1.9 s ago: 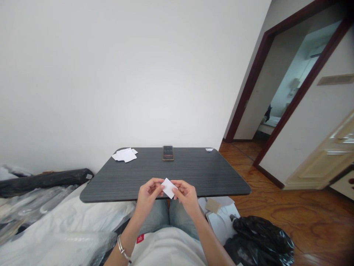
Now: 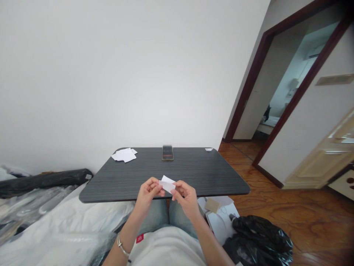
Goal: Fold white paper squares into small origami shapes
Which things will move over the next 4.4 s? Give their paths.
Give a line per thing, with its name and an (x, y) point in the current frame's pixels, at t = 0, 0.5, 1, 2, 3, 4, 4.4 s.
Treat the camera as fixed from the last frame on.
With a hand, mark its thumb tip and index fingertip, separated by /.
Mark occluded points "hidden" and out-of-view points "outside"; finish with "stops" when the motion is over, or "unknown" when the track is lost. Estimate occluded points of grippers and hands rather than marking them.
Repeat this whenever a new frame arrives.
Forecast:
folded white paper: (167, 185) (169, 184) (169, 185) (170, 186) (170, 191) stops
left hand: (163, 186)/(160, 186) (163, 186)/(162, 185) (166, 188)/(164, 190) (166, 188)/(165, 186) (167, 191)/(166, 190) (165, 192)/(165, 193) (165, 193)/(165, 194)
right hand: (172, 190)/(172, 189) (172, 188)/(172, 191) (174, 188)/(178, 178) (175, 186)/(174, 181) (172, 190)/(170, 189) (174, 192)/(171, 190) (172, 194)/(170, 194)

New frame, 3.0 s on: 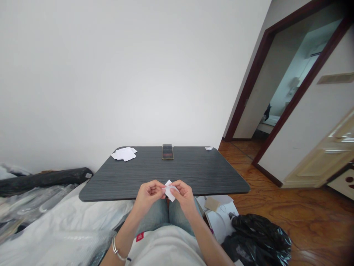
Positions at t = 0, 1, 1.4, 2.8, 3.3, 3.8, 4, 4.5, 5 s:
right hand: (171, 189)/(170, 188) (173, 191)/(171, 190) (172, 193)/(170, 193) (173, 193)/(168, 197) (176, 186)/(170, 183) (171, 190)/(171, 192) stops

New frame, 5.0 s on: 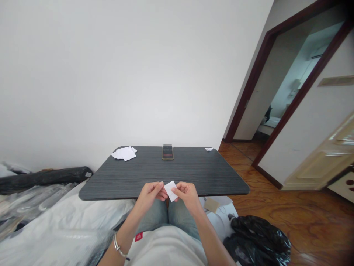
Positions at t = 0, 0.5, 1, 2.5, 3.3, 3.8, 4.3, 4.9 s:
folded white paper: (171, 191) (172, 193) (173, 193) (170, 192) (169, 187) (170, 191) (167, 188) (167, 182)
left hand: (165, 183)/(168, 192) (169, 189)/(168, 194) (169, 189)/(168, 193) (167, 189)/(166, 192) (162, 181)/(164, 190) (169, 190)/(164, 196) (165, 185)/(165, 185) (165, 185)/(170, 183)
right hand: (172, 189)/(173, 192) (170, 190)/(172, 194) (169, 191)/(173, 194) (170, 191)/(174, 196) (173, 189)/(175, 195) (176, 183)/(175, 191) (172, 187)/(173, 191) (175, 185)/(171, 182)

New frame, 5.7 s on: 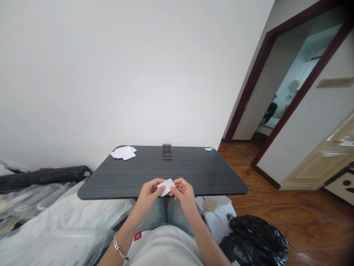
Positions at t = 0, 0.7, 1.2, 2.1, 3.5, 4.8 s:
left hand: (166, 187)/(168, 183) (164, 186)/(166, 190) (164, 187)/(167, 185) (168, 186)/(167, 188) (165, 184)/(168, 188) (169, 187)/(167, 192)

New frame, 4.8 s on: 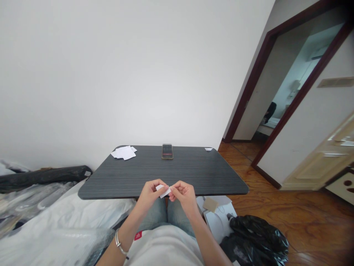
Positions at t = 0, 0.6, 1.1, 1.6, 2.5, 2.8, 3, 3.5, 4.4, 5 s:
folded white paper: (164, 191) (163, 191) (164, 193) (166, 191) (169, 185) (170, 185) (171, 185) (170, 186) (171, 187) (173, 189)
left hand: (169, 187)/(168, 192) (167, 186)/(166, 190) (170, 189)/(167, 193) (164, 186)/(165, 192) (165, 184)/(165, 191) (167, 184)/(167, 192) (165, 181)/(168, 187) (168, 186)/(165, 185) (166, 187)/(165, 187) (163, 191)/(167, 192)
right hand: (170, 187)/(171, 191) (172, 187)/(170, 189) (171, 188)/(173, 194) (174, 186)/(175, 191) (170, 187)/(171, 193) (174, 186)/(174, 193) (175, 185)/(176, 194) (176, 183)/(173, 183) (174, 188)/(172, 187) (175, 188)/(173, 190)

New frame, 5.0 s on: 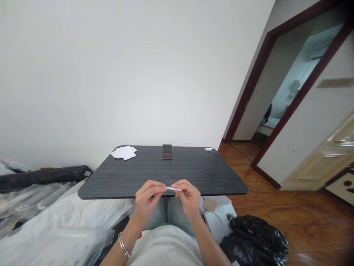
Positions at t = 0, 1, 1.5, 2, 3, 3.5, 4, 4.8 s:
folded white paper: (173, 189) (173, 192) (172, 190) (170, 188) (170, 198) (170, 199) (169, 192) (167, 191)
left hand: (163, 191)/(167, 192) (166, 192)/(169, 195) (166, 190)/(164, 192) (168, 189)/(167, 189) (172, 196)/(168, 199) (173, 195)/(168, 202) (169, 188)/(165, 196) (167, 186)/(167, 191)

